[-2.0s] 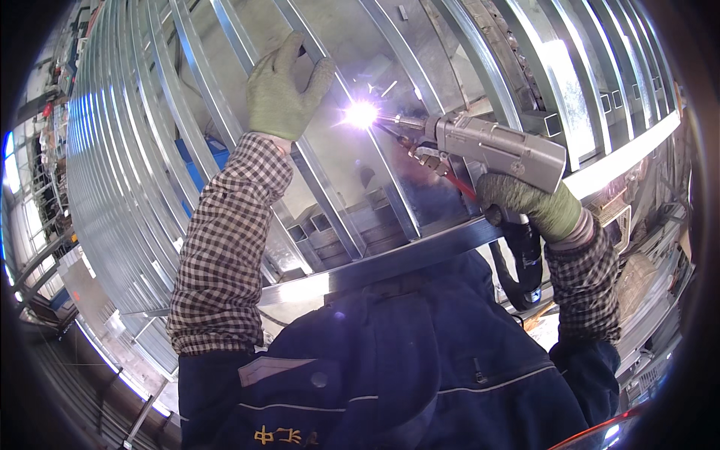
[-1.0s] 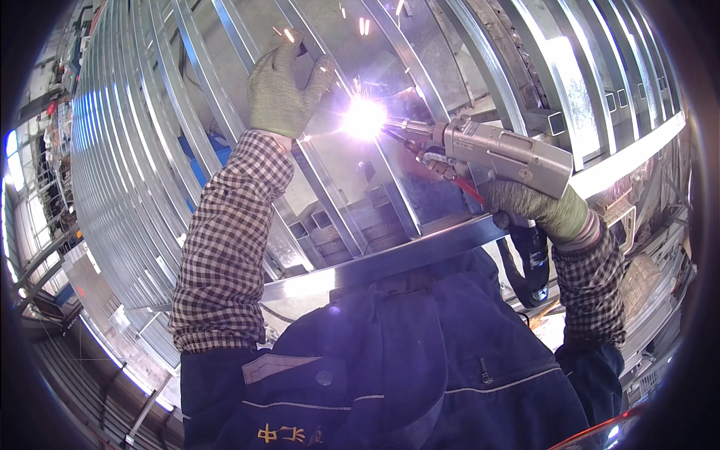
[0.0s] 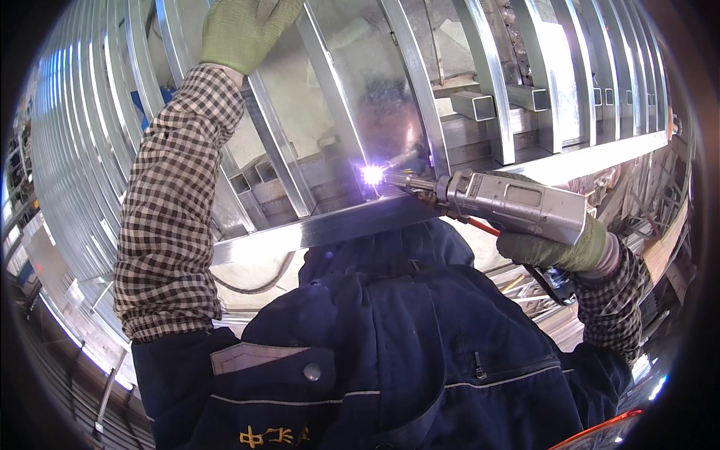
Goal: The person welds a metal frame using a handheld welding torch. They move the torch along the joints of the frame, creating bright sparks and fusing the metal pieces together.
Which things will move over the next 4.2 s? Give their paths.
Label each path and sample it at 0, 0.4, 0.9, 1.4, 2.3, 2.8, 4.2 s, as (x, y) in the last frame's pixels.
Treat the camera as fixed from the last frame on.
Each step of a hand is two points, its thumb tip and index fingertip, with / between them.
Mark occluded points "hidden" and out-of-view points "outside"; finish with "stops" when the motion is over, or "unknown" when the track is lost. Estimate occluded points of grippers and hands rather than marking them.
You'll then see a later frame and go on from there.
silver handheld welding torch: (512, 202) (515, 199) (513, 193) (514, 186) hidden hidden (316, 177)
black sleeved torch cable: (554, 286) (558, 283) (563, 276) (574, 262) (539, 363) (552, 300) (342, 397)
left hand: outside (294, 14)/outside (284, 14)/outside outside (415, 284)/(447, 251) (318, 234)/(316, 218) (322, 305)/(328, 290)
right hand: (502, 256)/(489, 195) (510, 257)/(495, 196) (509, 250)/(483, 188) (516, 242)/(485, 187) unknown

